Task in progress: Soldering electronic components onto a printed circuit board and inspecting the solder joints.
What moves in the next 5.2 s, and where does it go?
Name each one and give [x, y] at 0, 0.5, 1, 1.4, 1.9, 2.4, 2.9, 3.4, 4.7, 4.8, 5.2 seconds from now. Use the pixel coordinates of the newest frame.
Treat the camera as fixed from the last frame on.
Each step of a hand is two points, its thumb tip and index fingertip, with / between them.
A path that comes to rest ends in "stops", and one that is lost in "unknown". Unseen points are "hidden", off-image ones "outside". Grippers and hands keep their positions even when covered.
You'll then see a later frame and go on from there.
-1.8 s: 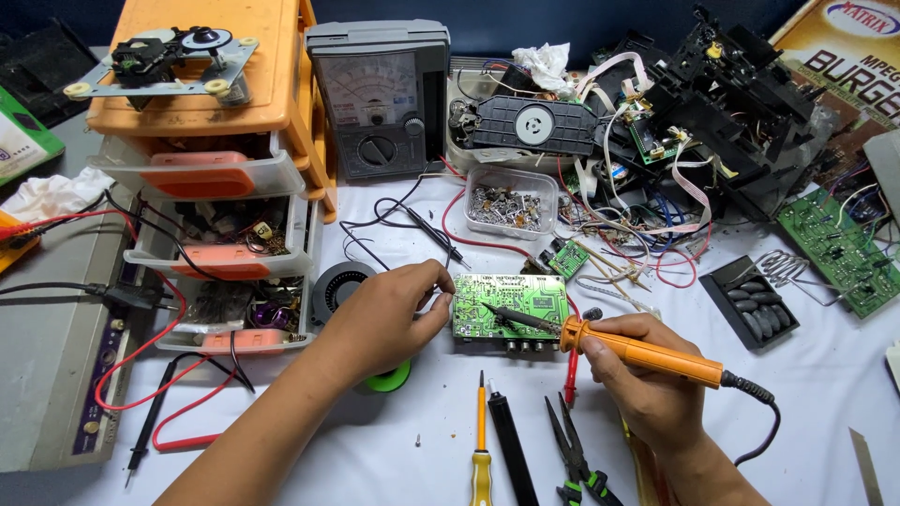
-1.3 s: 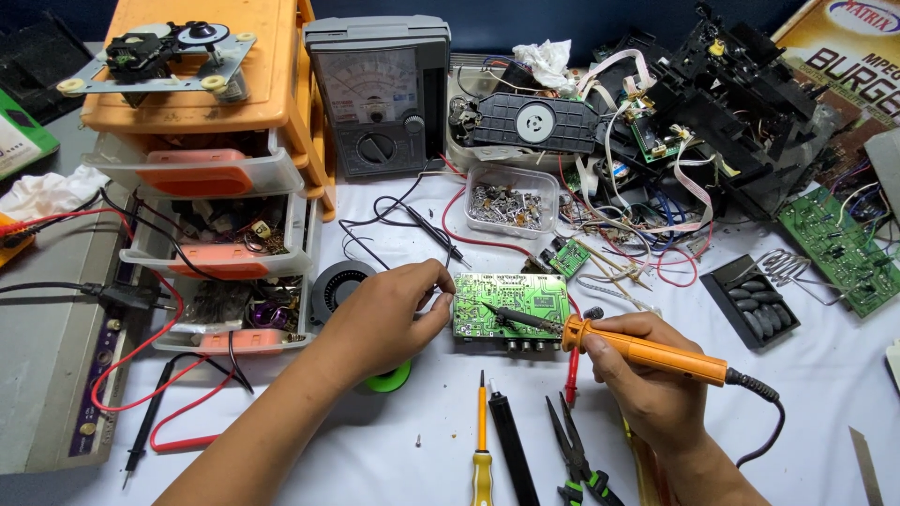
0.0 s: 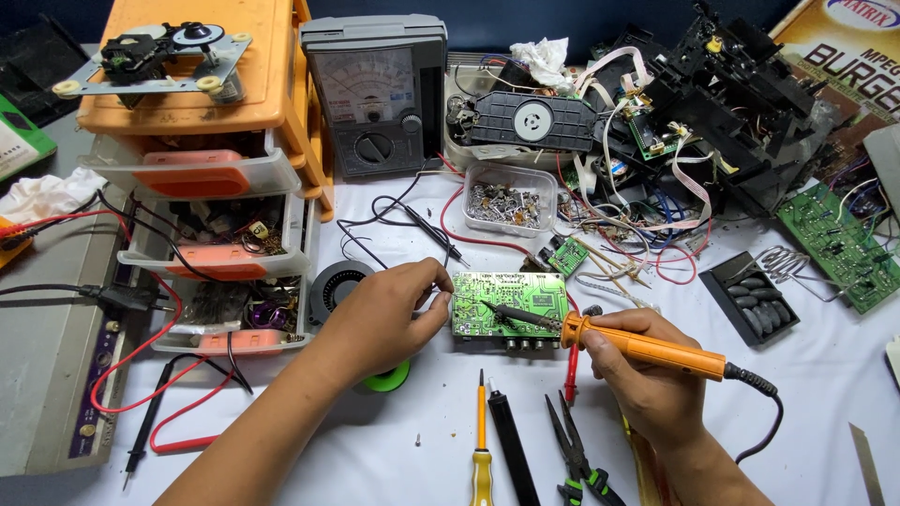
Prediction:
orange soldering iron: [602, 339] [601, 338] [602, 340] [620, 335] [629, 337] [643, 338] [685, 349] [711, 366] [735, 371] [737, 372] outside
left hand: [442, 302]/[440, 298] [442, 303]/[440, 297] [442, 304]/[440, 296] [442, 302]/[440, 298] [442, 305]/[440, 297] [422, 286]/[424, 276] [482, 379]/[476, 319] [471, 357]/[422, 317] [483, 324]/[454, 293] [483, 324]/[457, 292] [489, 319]/[483, 283]
right hand: [590, 336]/[590, 324] [590, 336]/[588, 324] [591, 337]/[589, 325] [609, 332]/[608, 324] [619, 329]/[617, 325] [631, 325]/[625, 322] [651, 322]/[646, 318] [659, 329]/[656, 327] [675, 326]/[665, 316] [675, 326]/[665, 316] outside/[893, 303]

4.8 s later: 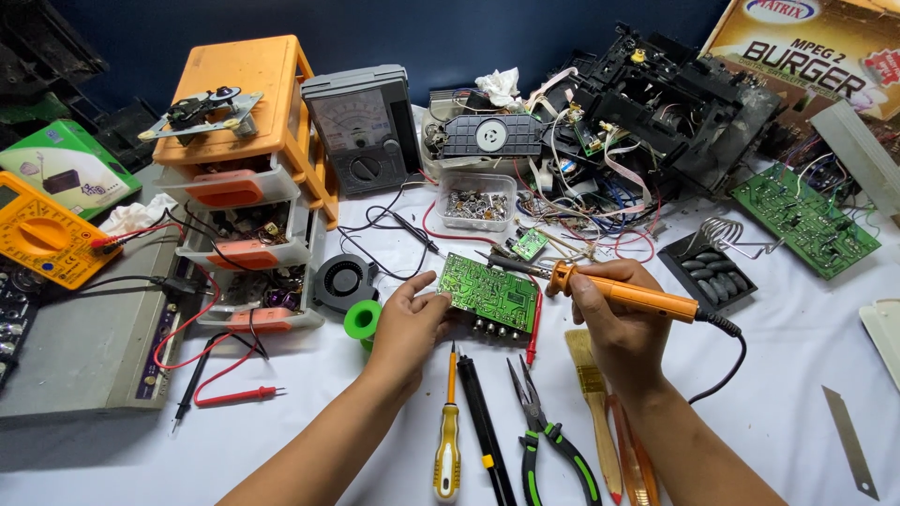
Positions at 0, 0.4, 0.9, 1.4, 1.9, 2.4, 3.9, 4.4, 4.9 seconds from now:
orange soldering iron: [585, 284] [754, 240] outside [821, 247] [804, 258] stops
green circuit board with RCA jacks: [487, 295] [487, 297] [471, 271] [456, 247] [462, 245] [477, 276] [478, 302] stops
left hand: [447, 299]/[433, 279] [446, 290]/[447, 265] [418, 266]/[428, 245] [401, 247]/[404, 227] [405, 246]/[408, 227] [425, 271]/[434, 253] [434, 294]/[407, 256] [428, 295]/[404, 265] [429, 302]/[402, 274]
right hand: [582, 276]/[578, 271] [752, 233]/[752, 236] outside [814, 237]/[819, 242] [690, 339]/[704, 324] [470, 318]/[479, 246] [493, 318]/[475, 279] [501, 318]/[477, 292] [507, 311]/[482, 293]

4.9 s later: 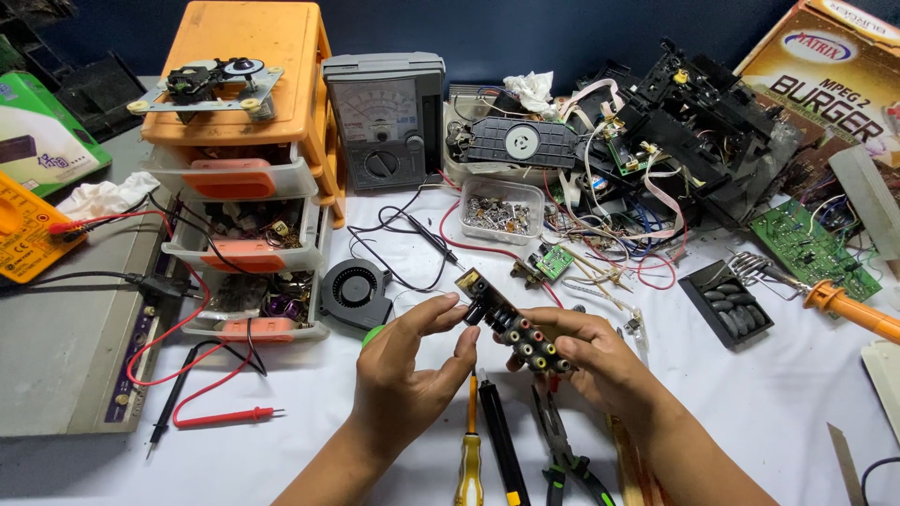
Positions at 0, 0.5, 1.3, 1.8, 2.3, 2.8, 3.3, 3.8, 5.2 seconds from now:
left hand: [474, 333]/[451, 303] [471, 329]/[452, 297] [475, 327]/[456, 301] [473, 331]/[460, 307] [477, 331]/[452, 305] [473, 330]/[457, 309] [476, 326]/[470, 312] stops
right hand: [555, 345]/[513, 317] [557, 337]/[514, 326] [549, 349]/[510, 329] [556, 348]/[512, 330] [558, 343]/[514, 331] [554, 348]/[512, 330] [552, 348]/[510, 331] [594, 337]/[500, 336] [539, 344]/[530, 368]

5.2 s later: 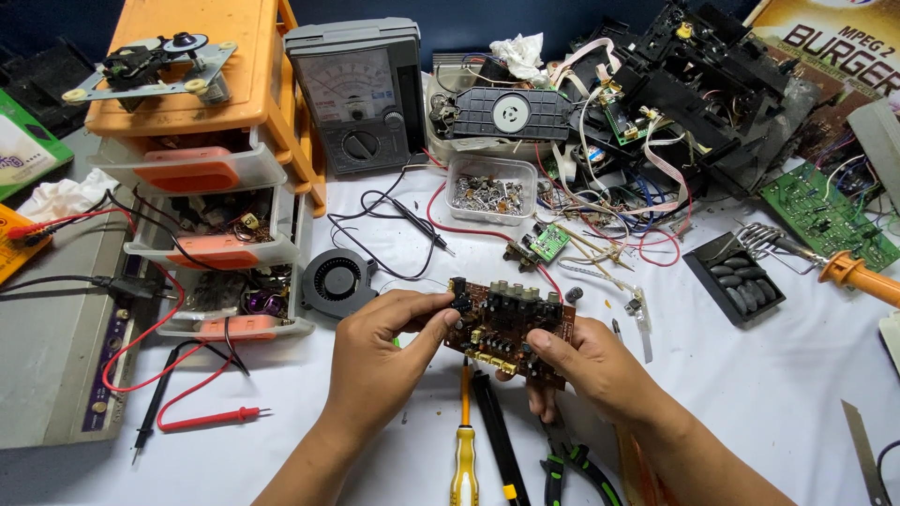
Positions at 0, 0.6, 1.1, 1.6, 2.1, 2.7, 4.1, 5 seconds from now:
left hand: [452, 316]/[453, 300] [455, 320]/[456, 302] [460, 335]/[455, 322] [463, 340]/[460, 335] [460, 337]/[461, 334] [465, 336]/[459, 332] [456, 335]/[454, 337] [462, 340]/[455, 333]
right hand: [530, 334]/[522, 358] [526, 339]/[526, 366] [525, 346]/[503, 306] [521, 351]/[499, 313] [522, 366]/[501, 311] [521, 375]/[504, 313] [538, 371]/[502, 319] [527, 378]/[505, 319]

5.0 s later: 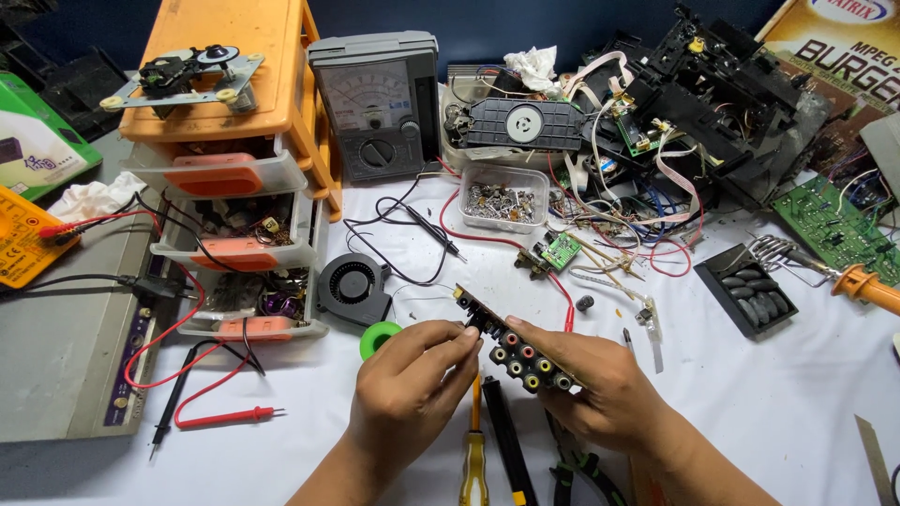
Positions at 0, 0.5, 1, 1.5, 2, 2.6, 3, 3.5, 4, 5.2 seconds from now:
green circuit board with RCA jacks: [515, 342] [515, 342] [516, 343] [517, 342] [514, 343] [521, 352] [535, 358] [536, 358] [539, 359] [534, 326]
left hand: [476, 344]/[469, 337] [473, 347]/[472, 334] [458, 343]/[477, 334] [475, 353]/[458, 288] [481, 363]/[468, 329] [477, 374]/[480, 355] [487, 380]/[499, 365] [492, 378]/[493, 362] [492, 384]/[493, 363] [480, 361]/[486, 304]
right hand: [537, 384]/[517, 324] [533, 383]/[516, 328] [532, 382]/[513, 328] [539, 371]/[515, 365] [534, 365]/[508, 333] [551, 431]/[518, 340] [542, 412]/[532, 354] [543, 415]/[536, 356] [543, 413]/[537, 357] [527, 382]/[535, 326]

